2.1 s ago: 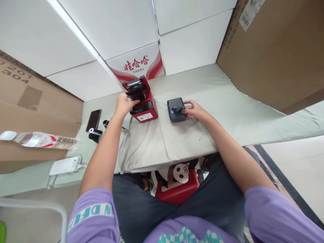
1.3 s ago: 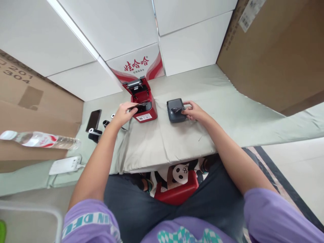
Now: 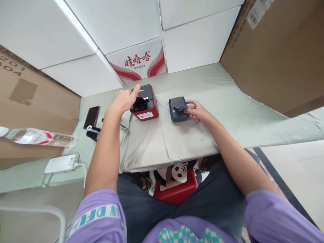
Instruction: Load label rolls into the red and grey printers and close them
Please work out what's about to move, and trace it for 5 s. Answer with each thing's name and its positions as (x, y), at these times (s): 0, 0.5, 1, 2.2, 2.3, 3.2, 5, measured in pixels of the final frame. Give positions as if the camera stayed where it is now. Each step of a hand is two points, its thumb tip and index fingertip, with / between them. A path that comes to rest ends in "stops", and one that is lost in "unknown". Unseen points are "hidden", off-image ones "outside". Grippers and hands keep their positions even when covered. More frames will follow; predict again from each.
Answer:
black label roll: hidden hidden hidden (178, 110) (178, 110) (177, 95) (127, 108)
left hand: (140, 85)/(138, 101) (159, 108)/(161, 100) (174, 117)/(171, 108) (171, 100)/(171, 93) unknown

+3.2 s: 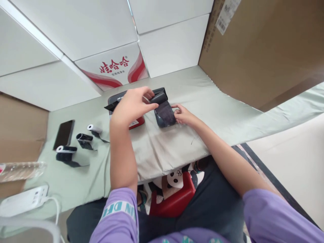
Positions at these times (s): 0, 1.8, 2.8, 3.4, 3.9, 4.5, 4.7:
small grey printer: (165, 115) (163, 112) (163, 112) (164, 112) (159, 101) stops
black label roll: (159, 101) (106, 119) stops
thin black label roll: (85, 139) hidden (77, 128) (100, 122) (162, 109) (162, 114) (164, 114)

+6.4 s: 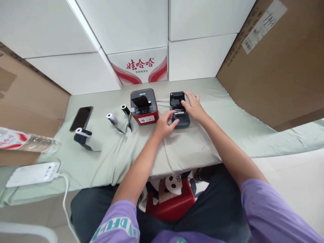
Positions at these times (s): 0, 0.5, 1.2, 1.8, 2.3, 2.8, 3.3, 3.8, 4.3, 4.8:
small grey printer: (180, 113) (180, 115) (179, 116) (180, 116) (180, 105) (182, 104) (188, 106) stops
black label roll: hidden hidden hidden hidden hidden hidden hidden (143, 107) (143, 106) (105, 96)
left hand: (175, 118)/(175, 112) (179, 121)/(179, 116) (168, 118)/(173, 111) (168, 119)/(172, 113) (168, 119)/(172, 115) (132, 106)/(130, 103) (133, 107)/(127, 97) (129, 103)/(128, 98) (142, 107)/(148, 106) (104, 96)/(102, 90)
right hand: (182, 101)/(180, 95) (184, 105)/(181, 106) (185, 113)/(178, 113) (184, 120)/(184, 108) (176, 114)/(191, 91) (174, 111)/(185, 92) (164, 124)/(163, 108) (164, 124)/(163, 110) (162, 125)/(161, 111) (162, 125)/(161, 112)

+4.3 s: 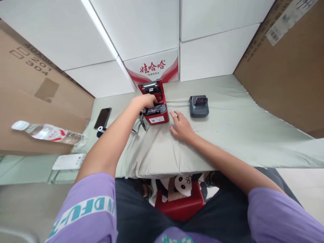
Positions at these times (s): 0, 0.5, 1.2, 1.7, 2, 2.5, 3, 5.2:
black label roll: (154, 107) (121, 99) (114, 130) stops
thick black and white label roll: (101, 131) (101, 131) (102, 134) (106, 96) (135, 89) (156, 100) (155, 106) hidden
left hand: (153, 108)/(159, 107) (120, 99)/(118, 94) (108, 125)/(104, 124) (99, 94)/(107, 99) (142, 92)/(149, 94) (155, 103)/(151, 97) (156, 103)/(154, 106) (129, 101)/(125, 102)

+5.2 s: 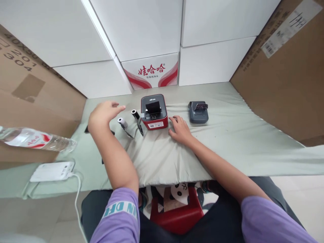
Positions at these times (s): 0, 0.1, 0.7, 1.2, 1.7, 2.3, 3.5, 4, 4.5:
small grey printer: (198, 113) (198, 113) (198, 113) (196, 119) (194, 124) (194, 124) (195, 127) (196, 126) (194, 120)
left hand: (127, 105)/(121, 105) (129, 107)/(125, 104) (142, 112)/(140, 109) (187, 132)/(192, 127) (185, 142)/(190, 123) (180, 136)/(189, 124) stops
right hand: (170, 129)/(169, 118) (170, 129)/(169, 118) (176, 121)/(175, 113) (192, 122)/(210, 106) (190, 128)/(208, 107) (190, 129)/(203, 108) (204, 114)/(218, 102) (210, 110)/(207, 102) (203, 115)/(199, 114)

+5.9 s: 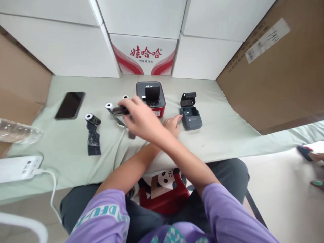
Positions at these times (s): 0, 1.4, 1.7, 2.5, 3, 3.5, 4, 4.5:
black label roll: (126, 98) (183, 121) (184, 123) (206, 104) (194, 106) (190, 109) (188, 109) (187, 108)
thin black label roll: (120, 111) (109, 130) stops
right hand: (129, 114)/(121, 108) (179, 122)/(181, 116) (191, 123)/(192, 119) (202, 106)/(206, 101) (194, 109)/(196, 104) (193, 112)/(191, 106) (189, 113)/(189, 101) (193, 111)/(190, 104)

